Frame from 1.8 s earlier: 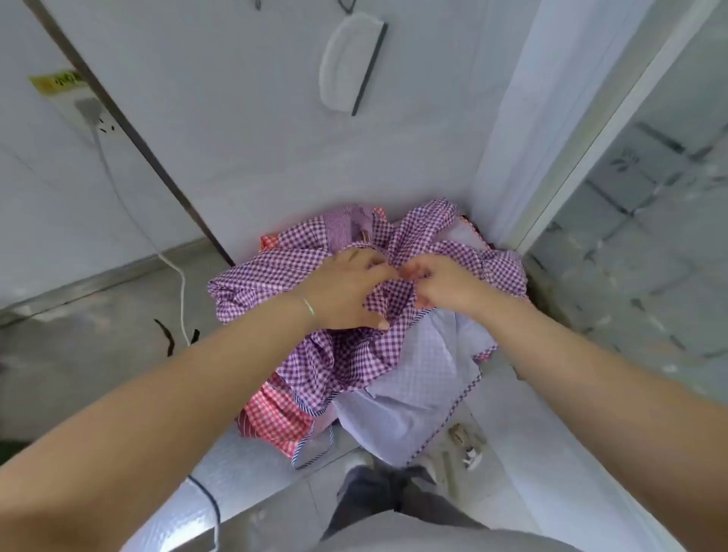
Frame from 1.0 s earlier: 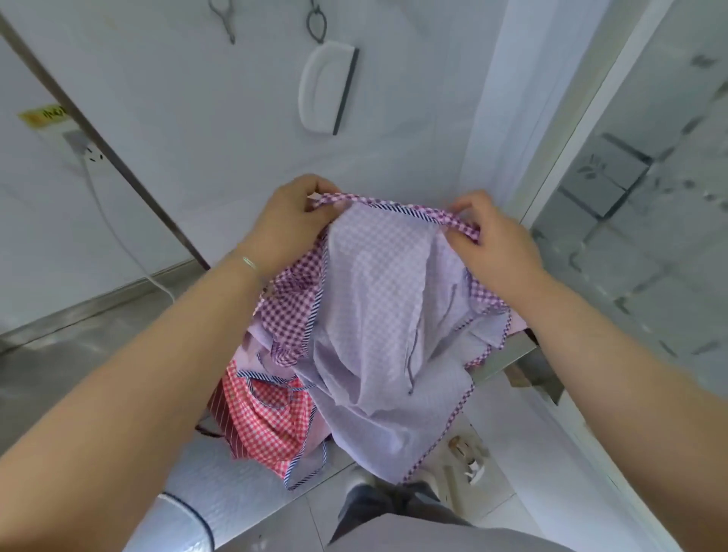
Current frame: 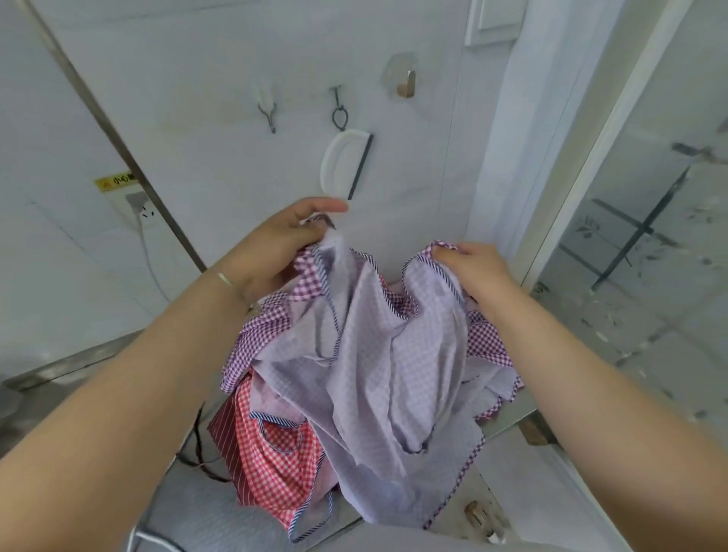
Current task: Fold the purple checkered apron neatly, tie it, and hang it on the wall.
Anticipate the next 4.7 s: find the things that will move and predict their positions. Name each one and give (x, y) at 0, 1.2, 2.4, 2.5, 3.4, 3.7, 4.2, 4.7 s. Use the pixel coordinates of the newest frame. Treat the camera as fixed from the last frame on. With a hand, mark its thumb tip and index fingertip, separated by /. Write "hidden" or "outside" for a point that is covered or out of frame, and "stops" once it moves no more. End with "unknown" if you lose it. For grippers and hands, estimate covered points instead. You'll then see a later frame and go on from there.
purple checkered apron: (381, 370) (402, 388) (409, 376) (409, 374) (404, 400) (414, 412) (478, 505) outside
left hand: (329, 229)/(349, 213) (442, 260)/(447, 255) (476, 244)/(485, 244) (501, 247)/(520, 243) (479, 303)/(474, 304) (462, 310)/(466, 286) (554, 373)/(573, 383) outside
right hand: (430, 250)/(435, 266) (471, 279)/(469, 242) (509, 278)/(485, 269) (489, 277)/(482, 260) (530, 300)/(531, 288) (568, 307)/(552, 292) (581, 423)/(572, 368) (714, 419)/(696, 425)

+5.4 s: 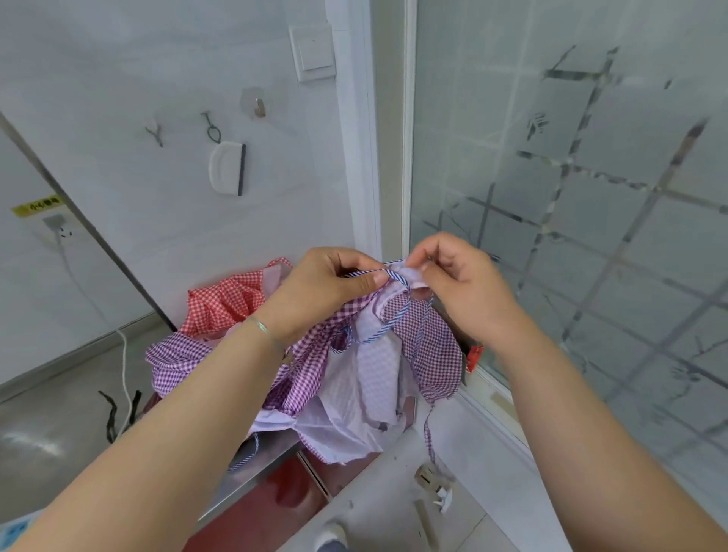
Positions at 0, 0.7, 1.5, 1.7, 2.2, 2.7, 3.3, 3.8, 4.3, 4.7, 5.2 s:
purple checkered apron: (347, 364) (368, 366) (416, 390) (418, 395) (429, 387) (415, 380) (415, 388) (417, 393) (411, 394) (406, 380) (419, 383)
left hand: (385, 278)/(392, 275) (420, 270)/(425, 269) (418, 282)/(429, 284) (432, 288)/(439, 283) (410, 321)/(395, 321) (412, 281)/(372, 285) (415, 288)/(409, 298) (402, 291)/(403, 293) (397, 281)/(409, 292) (397, 265)/(400, 270) (391, 291)/(403, 292)
right hand: (419, 265)/(408, 267) (398, 287)/(395, 291) (419, 277)/(429, 215) (401, 310)/(417, 299) (469, 245)/(467, 246) (478, 263)/(474, 262) (418, 287)/(419, 287) (421, 284)/(423, 283) (405, 273)/(410, 272) (399, 271)/(415, 263) (452, 284)/(449, 311)

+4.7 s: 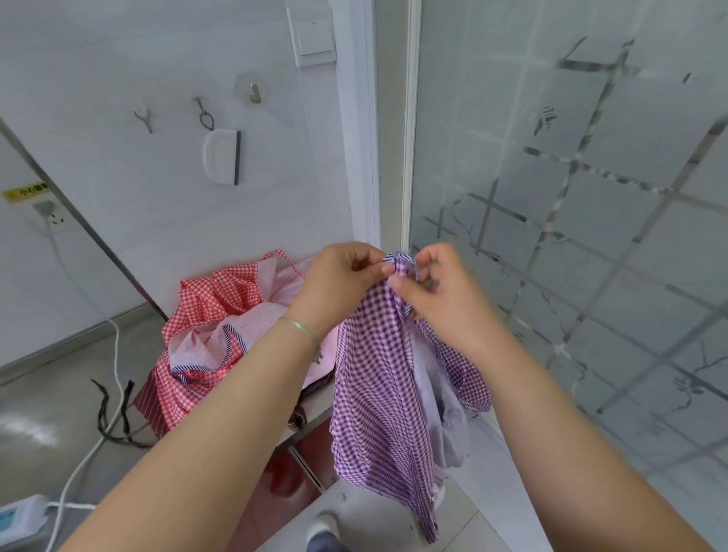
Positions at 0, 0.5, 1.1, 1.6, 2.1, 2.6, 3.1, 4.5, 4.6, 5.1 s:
purple checkered apron: (392, 387) (406, 390) (392, 400) (397, 398) (395, 406) (406, 411) (402, 395) (404, 416) (398, 426) (335, 398)
left hand: (389, 265)/(392, 271) (381, 292)/(393, 294) (376, 281)/(382, 285) (374, 282)/(387, 282) (386, 296)/(383, 308) (408, 298)/(403, 317) (405, 247)/(406, 263) (293, 314)/(289, 329) (285, 327)/(284, 339) (220, 297)/(223, 311)
right hand: (389, 272)/(407, 264) (445, 289)/(441, 316) (382, 314)/(398, 309) (422, 294)/(409, 283) (427, 300)/(416, 305) (407, 312)/(410, 319) (408, 332)/(433, 361) (478, 416)/(461, 414) (474, 411)/(460, 414) (438, 361)/(455, 372)

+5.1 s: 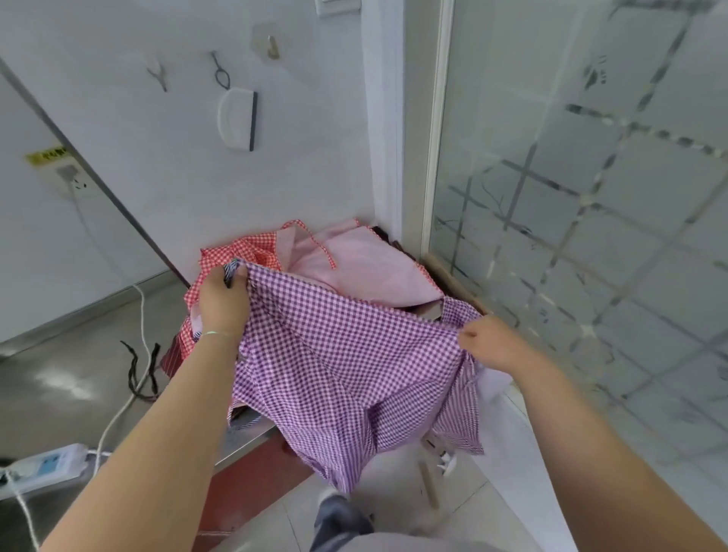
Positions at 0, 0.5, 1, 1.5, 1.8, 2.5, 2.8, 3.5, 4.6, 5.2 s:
purple checkered apron: (353, 370) (322, 351) (312, 353) (323, 381) (337, 395) (356, 415) (360, 395) (341, 363) (348, 360) (374, 418)
left hand: (237, 266)/(241, 280) (212, 252)/(219, 261) (198, 268)/(208, 274) (379, 296)/(367, 289) (377, 294)/(339, 310) (375, 296)/(375, 318) (379, 276)/(373, 298) (342, 247)/(339, 267) (311, 230)/(311, 252) (348, 342)/(346, 357)
right hand: (459, 338)/(476, 349) (433, 306)/(426, 299) (412, 295)/(419, 307) (346, 285)/(356, 290) (376, 296)/(376, 297) (388, 333)/(392, 323) (373, 321)/(394, 321) (383, 302)/(381, 298) (439, 345)/(443, 368) (514, 396)/(528, 401)

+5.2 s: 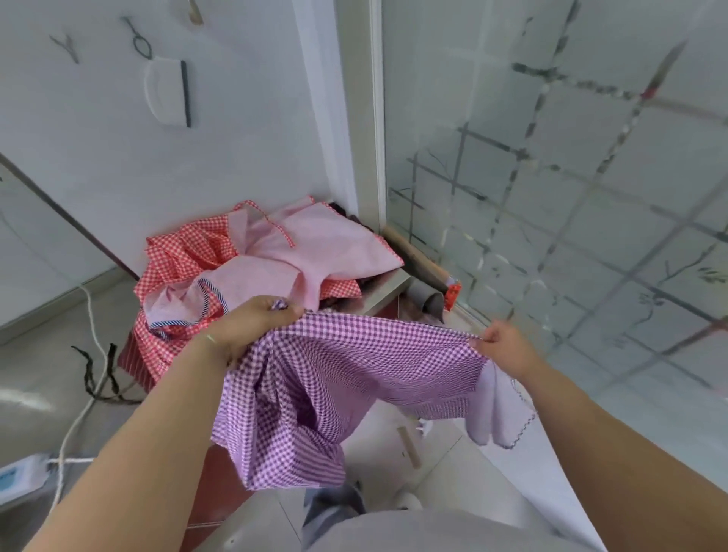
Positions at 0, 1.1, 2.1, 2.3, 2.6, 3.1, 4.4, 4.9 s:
purple checkered apron: (341, 381) (281, 314) (262, 293) (258, 287) (270, 272) (233, 311) (242, 313) (238, 303)
left hand: (306, 310)/(308, 326) (177, 248)/(181, 261) (167, 265)/(164, 283) (165, 263)/(163, 280) (178, 247)/(178, 265) (61, 312)/(45, 352) (187, 346)/(199, 323) (175, 323)/(181, 313)
right hand: (471, 346)/(483, 348) (370, 214)/(372, 221) (291, 200)/(308, 191) (250, 226)/(268, 202) (209, 267)/(241, 268) (211, 270)/(243, 265) (190, 354)/(215, 360) (212, 316)/(212, 328)

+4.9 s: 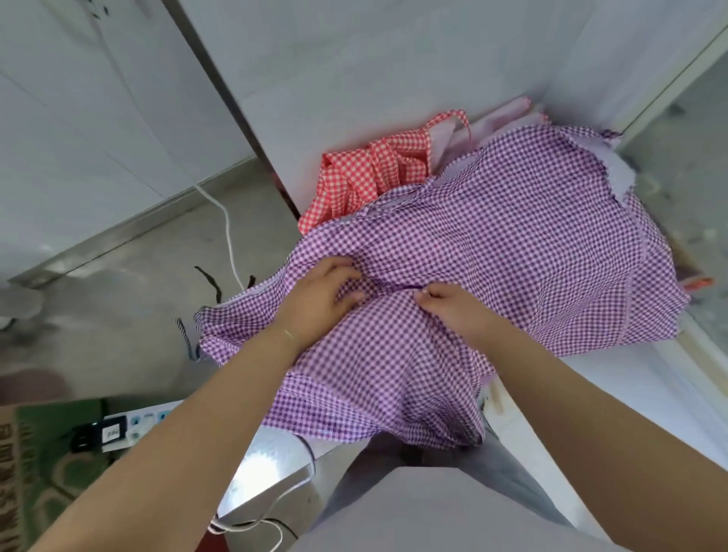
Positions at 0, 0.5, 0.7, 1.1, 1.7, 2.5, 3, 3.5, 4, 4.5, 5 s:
purple checkered apron: (449, 279) (464, 262) (461, 281) (465, 279) (458, 288) (464, 278) (484, 270) (487, 276) (472, 296) (467, 301) (477, 309)
left hand: (361, 292)/(361, 272) (309, 293)/(328, 281) (320, 268)/(333, 264) (317, 267)/(322, 264) (321, 254)/(314, 252) (436, 238)/(423, 215) (456, 259)/(442, 209) (473, 276)/(467, 259) (451, 325)/(460, 279) (438, 319)/(446, 279) (439, 320)/(441, 280)
right hand: (411, 291)/(406, 305) (408, 272)/(418, 275) (332, 346)/(356, 312) (381, 322)/(400, 321) (501, 189)/(502, 175) (478, 174)/(479, 177) (557, 143)/(560, 105) (523, 235)/(527, 194) (509, 373)/(480, 386) (489, 399)/(461, 401) (512, 397)/(495, 385)

